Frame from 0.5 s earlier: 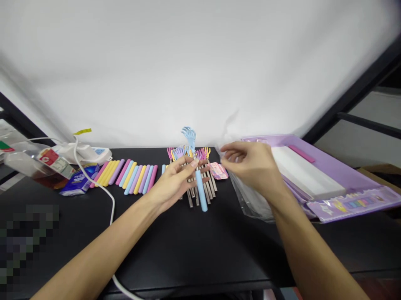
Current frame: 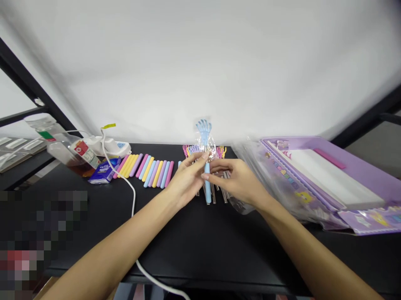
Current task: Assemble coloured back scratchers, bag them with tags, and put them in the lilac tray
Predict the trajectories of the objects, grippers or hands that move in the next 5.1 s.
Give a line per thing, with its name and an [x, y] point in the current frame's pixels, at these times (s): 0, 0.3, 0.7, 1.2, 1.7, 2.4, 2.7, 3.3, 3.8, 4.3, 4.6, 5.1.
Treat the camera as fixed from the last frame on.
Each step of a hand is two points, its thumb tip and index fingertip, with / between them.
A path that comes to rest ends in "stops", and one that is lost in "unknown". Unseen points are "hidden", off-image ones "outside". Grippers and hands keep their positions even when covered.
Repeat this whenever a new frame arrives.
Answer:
blue back scratcher: [206, 163] [213, 155] [221, 159] [239, 174] [225, 165] [197, 158] [194, 157] [196, 149] [197, 153] [202, 167] [203, 184] [207, 192]
clear plastic bag: [214, 163] [213, 173] [198, 158] [190, 155] [187, 148] [187, 147] [182, 144] [197, 150] [195, 150] [201, 165] [203, 182] [209, 191]
left hand: [209, 151]/[209, 154] [203, 153]/[198, 144] [194, 147]/[179, 131] [189, 143]/[175, 131] [196, 147]/[180, 133] [199, 149]/[190, 136] [194, 146]/[184, 134] [209, 157]/[201, 142] [212, 159]/[203, 150] [194, 144]/[197, 138] [192, 147]/[183, 142] [195, 152]/[187, 146]
right hand: [204, 177]/[202, 173] [215, 160]/[211, 161] [225, 167]/[220, 169] [247, 178]/[241, 175] [229, 173]/[228, 168] [211, 184]/[210, 171] [218, 191]/[213, 177] [216, 182]/[230, 177] [214, 181]/[213, 181] [213, 190]/[221, 173] [218, 208]/[216, 186] [226, 214]/[232, 203]

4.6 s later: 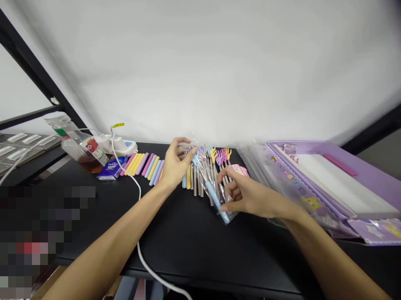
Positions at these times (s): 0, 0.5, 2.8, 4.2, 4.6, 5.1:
blue back scratcher: [208, 185] [213, 193] [222, 223] [221, 224] [221, 225] [221, 229]
clear plastic bag: [209, 182] [215, 192] [226, 225] [226, 226] [226, 225] [225, 229]
pink paper tag: hidden hidden [239, 168] [239, 172] [233, 156] [221, 164]
left hand: [199, 148]/[190, 143] [202, 153]/[194, 147] [219, 168]/[212, 164] [220, 169]/[217, 151] [220, 171]/[214, 146] [222, 175]/[215, 145]
right hand: [223, 210]/[222, 187] [231, 216]/[238, 205] [245, 169]/[244, 170] [249, 169]/[243, 167] [245, 162]/[241, 160] [227, 165]/[225, 151]

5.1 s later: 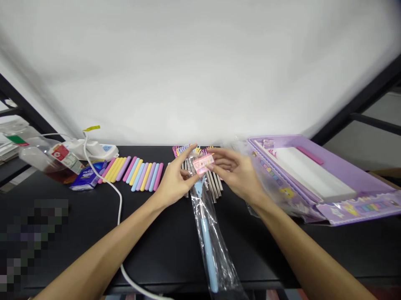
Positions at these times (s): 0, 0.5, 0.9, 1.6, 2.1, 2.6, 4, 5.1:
pink paper tag: [203, 163] [204, 151] [204, 152] [201, 159] [202, 157] [198, 160] stops
right hand: [208, 164]/[206, 150] [213, 152]/[206, 150] [216, 150]/[212, 147] [204, 157]/[206, 155] [205, 159]/[208, 150] [201, 163]/[202, 155] [207, 161]/[206, 159] [206, 158]/[209, 153]

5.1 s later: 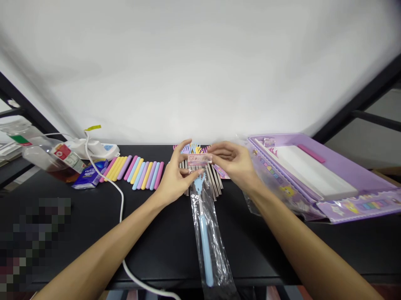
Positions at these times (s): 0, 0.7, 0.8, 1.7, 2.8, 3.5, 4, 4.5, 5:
blue back scratcher: [204, 226] [212, 201] [219, 187] [288, 168] stops
clear plastic bag: [208, 225] [216, 201] [224, 189] [290, 170] [289, 167] stops
pink paper tag: [199, 160] [187, 144] [185, 133] [266, 139] stops
left hand: [204, 170]/[190, 140] [199, 154]/[182, 131] [199, 143]/[182, 124] [266, 176]/[262, 176] [223, 175]/[217, 165] [231, 183]/[228, 158] [228, 179]/[227, 161] [225, 178]/[229, 159] [225, 176]/[233, 157]
right hand: [206, 156]/[209, 151] [203, 174]/[212, 169] [209, 178]/[217, 168] [283, 167]/[281, 162] [244, 171]/[237, 169] [238, 170]/[234, 168] [246, 165]/[244, 163] [243, 170]/[237, 169] [240, 171]/[235, 168]

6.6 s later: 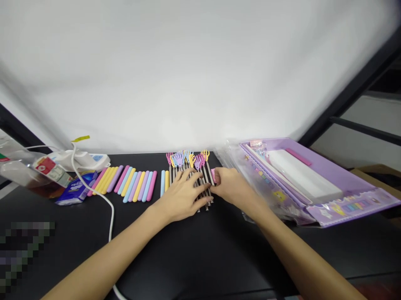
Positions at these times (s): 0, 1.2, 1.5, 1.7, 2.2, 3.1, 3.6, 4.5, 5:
yellow scratcher claw on metal rod: [207, 169] [196, 167] [210, 165] [209, 154] [224, 166] [230, 162] [229, 163] [212, 162] [210, 166]
yellow handle grip: [167, 181] [167, 181] [167, 181] [162, 191] [166, 173] [173, 171] [179, 174] [170, 169] [174, 172]
left hand: [211, 199]/[210, 187] [200, 166]/[197, 169] [168, 176]/[168, 179] [162, 183]/[165, 185] [168, 175]/[164, 181] [181, 171]/[188, 160] [185, 175]/[192, 169] [177, 170]/[178, 166] [179, 174]/[180, 173]
right hand: [217, 187]/[217, 184] [194, 195]/[198, 190] [195, 166]/[199, 171] [194, 153]/[195, 165] [216, 147]/[207, 167] [220, 150]/[214, 161] [222, 148]/[216, 161] [222, 159]/[224, 158] [215, 165]/[216, 168]

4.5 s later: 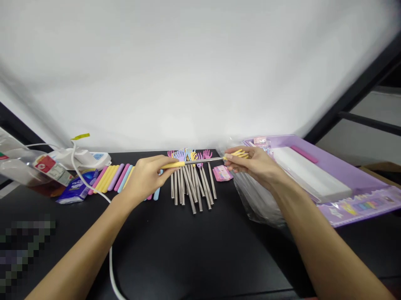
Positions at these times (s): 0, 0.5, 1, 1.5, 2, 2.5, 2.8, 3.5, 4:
yellow scratcher claw on metal rod: [215, 159] [213, 163] [212, 166] [223, 154] [229, 151] [274, 137] [256, 150] [252, 152] [249, 155]
yellow handle grip: [172, 166] [174, 169] [173, 174] [187, 171] [194, 174] [239, 178] [233, 184] [235, 183] [219, 175]
left hand: [178, 168]/[179, 163] [181, 172]/[181, 171] [186, 175]/[181, 185] [189, 176]/[189, 170] [196, 179]/[195, 172] [199, 183]/[198, 181] [199, 183]/[199, 182] [201, 185]/[201, 182] [206, 187]/[211, 177]
right hand: [225, 155]/[227, 155] [218, 162]/[219, 164] [218, 165]/[217, 168] [235, 142]/[232, 147] [240, 136]/[232, 146] [271, 112]/[287, 143] [245, 128]/[264, 157] [242, 136]/[255, 161] [266, 123]/[249, 143]

